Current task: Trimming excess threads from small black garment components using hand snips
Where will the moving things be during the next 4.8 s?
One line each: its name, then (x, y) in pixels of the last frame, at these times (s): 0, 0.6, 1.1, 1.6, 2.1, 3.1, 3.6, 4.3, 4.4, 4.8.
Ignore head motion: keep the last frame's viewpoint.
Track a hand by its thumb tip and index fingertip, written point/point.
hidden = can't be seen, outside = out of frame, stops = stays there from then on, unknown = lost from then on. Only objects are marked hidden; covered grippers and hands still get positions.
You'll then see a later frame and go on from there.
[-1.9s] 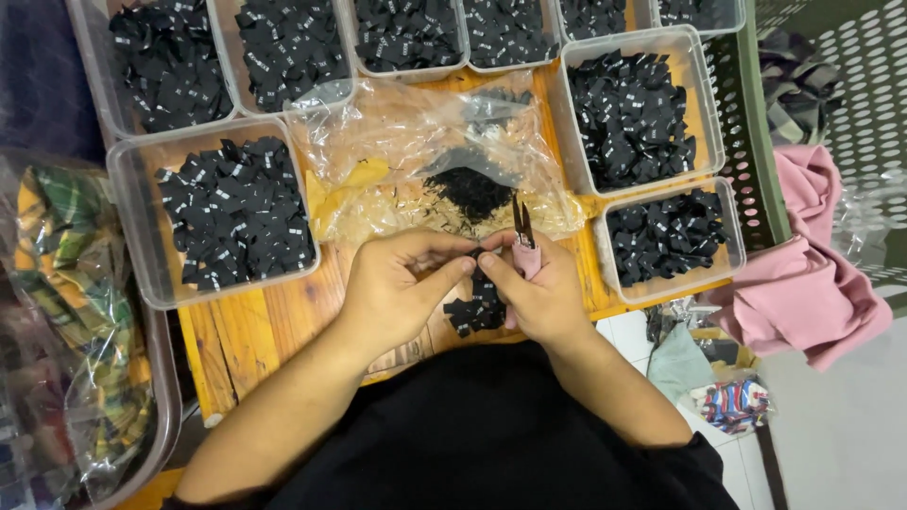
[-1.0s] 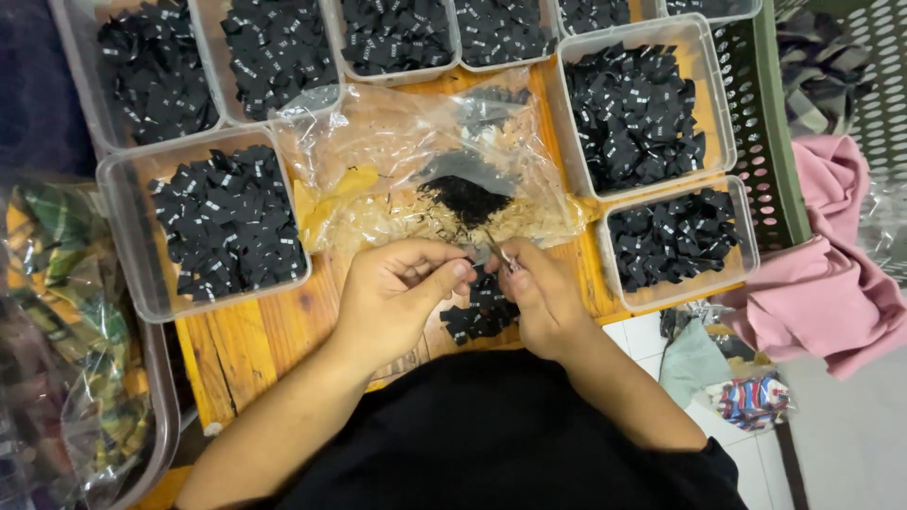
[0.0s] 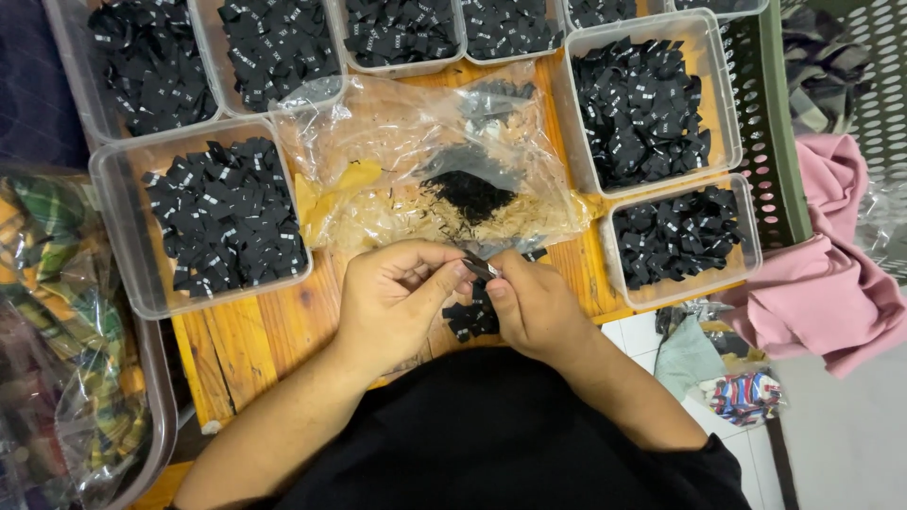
pink-handled thread snips: (489, 271) (489, 269) (487, 267) (485, 264) (507, 250) (509, 251) (516, 257) (484, 258) (479, 260) (475, 264)
small black fabric label: (469, 261) (468, 259) (467, 253) (464, 253) (460, 250) (441, 247) (461, 254) (448, 248) stops
left hand: (467, 267)/(473, 261) (464, 267)/(470, 258) (462, 261)/(466, 258) (457, 258)/(460, 255) (453, 256)/(457, 241) (440, 251)/(430, 227) (453, 261)/(447, 248) (442, 255)/(447, 245) stops
right hand: (496, 276)/(485, 282) (495, 273)/(486, 283) (493, 271)/(490, 284) (491, 268)/(492, 284) (529, 251)/(513, 281) (518, 254)/(499, 278) (476, 259)/(471, 253) (498, 260)/(478, 271) (490, 265)/(476, 274) (483, 268)/(475, 275)

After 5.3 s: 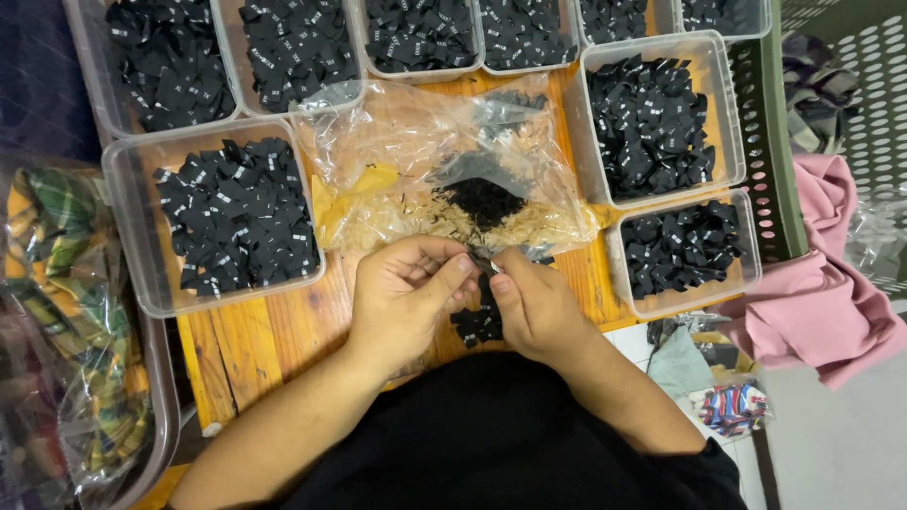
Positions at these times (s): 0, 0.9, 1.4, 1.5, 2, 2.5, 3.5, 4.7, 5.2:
pink-handled thread snips: (490, 266) (487, 260) (521, 248) (522, 248) (520, 252) (536, 262) (542, 260) (538, 281) (546, 260)
small black fabric label: hidden hidden hidden hidden hidden hidden hidden (496, 285) (487, 249)
left hand: (468, 265)/(467, 255) (461, 253)/(464, 250) (453, 242)/(468, 237) (443, 243)/(465, 238) (275, 256)/(278, 247) (252, 254)/(257, 235) (470, 326)/(468, 321) (495, 298)/(491, 278) (478, 253)/(483, 240)
right hand: (501, 270)/(488, 281) (497, 266)/(491, 284) (542, 244)/(522, 283) (544, 243)/(525, 283) (511, 259)/(522, 236) (501, 267)/(538, 210) (520, 255)/(533, 233) (502, 289)/(504, 278) (522, 258)/(507, 245)

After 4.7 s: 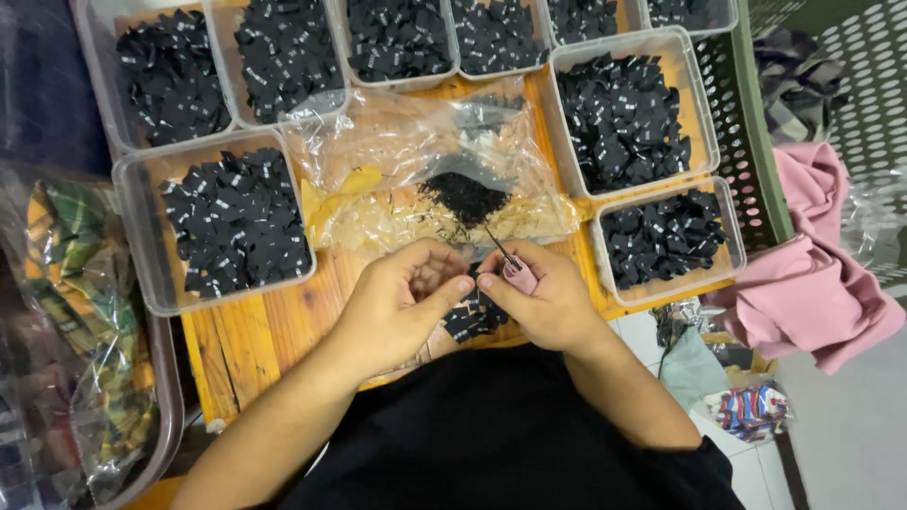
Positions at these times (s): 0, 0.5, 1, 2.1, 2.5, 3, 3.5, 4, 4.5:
pink-handled thread snips: (514, 266) (519, 245) (503, 243) (482, 251) (480, 251) (479, 249) (478, 247) (483, 241) (508, 233)
small black fabric label: (473, 271) (461, 235) (455, 226) (461, 237) (462, 236) (461, 233) (460, 230) (460, 229) (452, 224)
left hand: (471, 282)/(468, 265) (453, 239)/(457, 228) (449, 232)/(457, 220) (453, 240)/(459, 235) (454, 243)/(460, 235) (452, 238)/(460, 237) (455, 235)/(461, 236) (453, 232)/(460, 229) (444, 226)/(458, 217)
right hand: (480, 275)/(482, 265) (496, 244)/(482, 232) (516, 242)/(491, 262) (494, 253)/(483, 263) (491, 254)/(483, 265) (491, 252)/(485, 272) (487, 253)/(486, 272) (497, 242)/(494, 271) (521, 233)/(504, 267)

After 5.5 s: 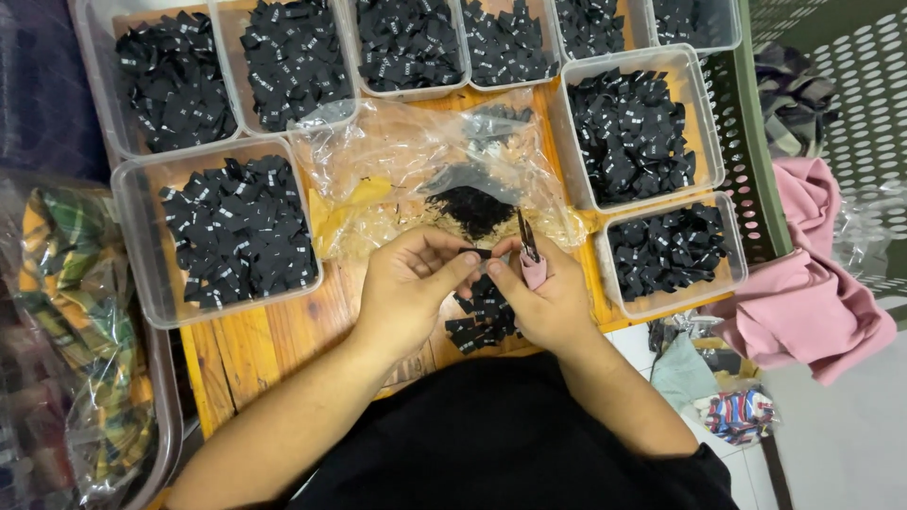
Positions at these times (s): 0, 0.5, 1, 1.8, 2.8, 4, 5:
pink-handled thread snips: (531, 259) (524, 261) (492, 266) (487, 265) (483, 260) (538, 254) (546, 263)
left hand: (472, 258)/(468, 244) (475, 260)/(479, 246) (462, 253)/(464, 242) (465, 252)/(466, 244) (459, 245)/(461, 241) (291, 251)/(297, 234) (455, 313)/(457, 303)
right hand: (492, 256)/(493, 249) (487, 261)/(489, 254) (500, 274)/(488, 279) (497, 270)/(483, 281) (493, 265)/(485, 285) (508, 265)/(527, 264) (512, 266)/(532, 266)

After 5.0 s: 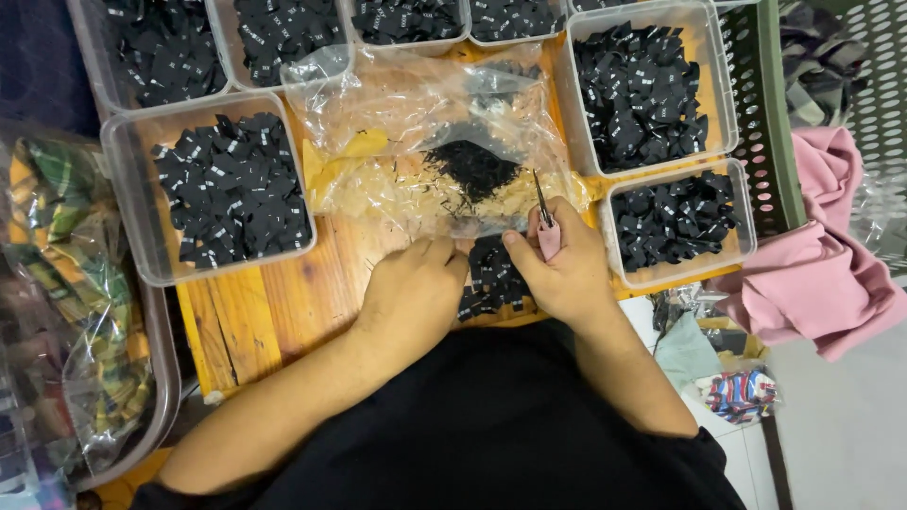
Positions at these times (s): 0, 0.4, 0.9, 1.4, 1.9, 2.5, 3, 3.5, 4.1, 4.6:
pink-handled thread snips: (547, 227) (542, 230) (529, 222) (525, 211) (490, 220) (487, 222) (484, 220) (484, 220) (481, 219) (530, 208)
small black fabric label: hidden (465, 245) (477, 233) (479, 211) (463, 198) (468, 200) (468, 199) (469, 200) (468, 200) (454, 194)
left hand: (453, 276)/(455, 267) (456, 252)/(461, 244) (463, 233)/(469, 230) (468, 214)/(476, 202) (456, 202)/(464, 191) (461, 198)/(464, 191) (461, 198)/(464, 191) (461, 202)/(464, 198) (461, 202)/(464, 198) (421, 186)/(451, 184)
right hand: (511, 229)/(532, 230) (506, 244)/(508, 231) (491, 231)/(489, 223) (495, 215)/(490, 206) (500, 225)/(485, 242) (501, 223)/(484, 240) (497, 224)/(483, 241) (495, 226)/(483, 244) (491, 223)/(484, 244) (522, 208)/(511, 229)

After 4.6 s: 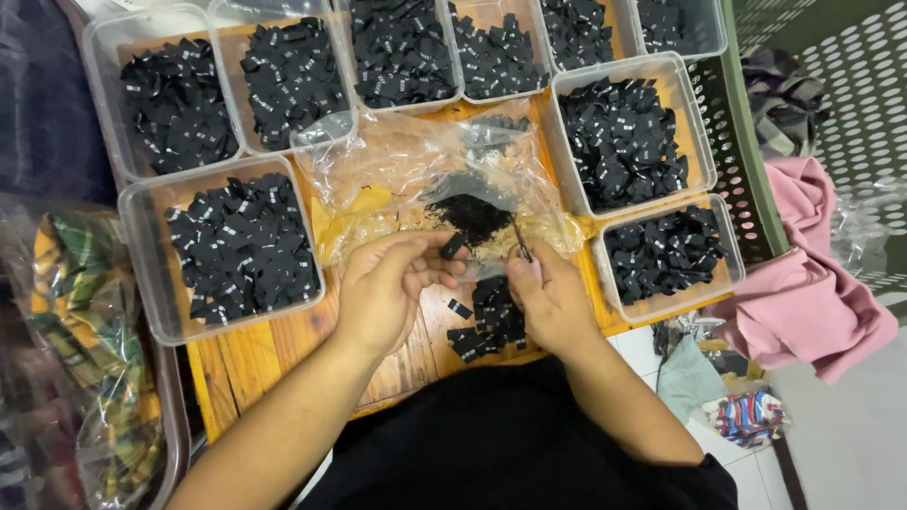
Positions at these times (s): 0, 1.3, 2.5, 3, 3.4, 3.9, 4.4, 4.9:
pink-handled thread snips: (526, 254) (610, 326) (543, 264) (539, 269) (543, 260) (524, 256) (516, 263) (523, 252)
small black fabric label: hidden hidden (491, 269) (482, 261) (490, 266) (477, 264) (464, 261) (468, 244)
left hand: (422, 239)/(451, 236) (266, 257)/(252, 241) (475, 278)/(484, 258) (475, 271)/(474, 247) (483, 275)/(478, 255) (476, 277)/(472, 245) (454, 262)/(466, 241) (450, 265)/(460, 227)
right hand: (518, 255)/(509, 274) (553, 340)/(552, 351) (505, 267)/(502, 262) (505, 266)/(495, 255) (500, 263)/(499, 253) (482, 263)/(484, 258) (482, 270)/(481, 256) (489, 264)/(484, 247)

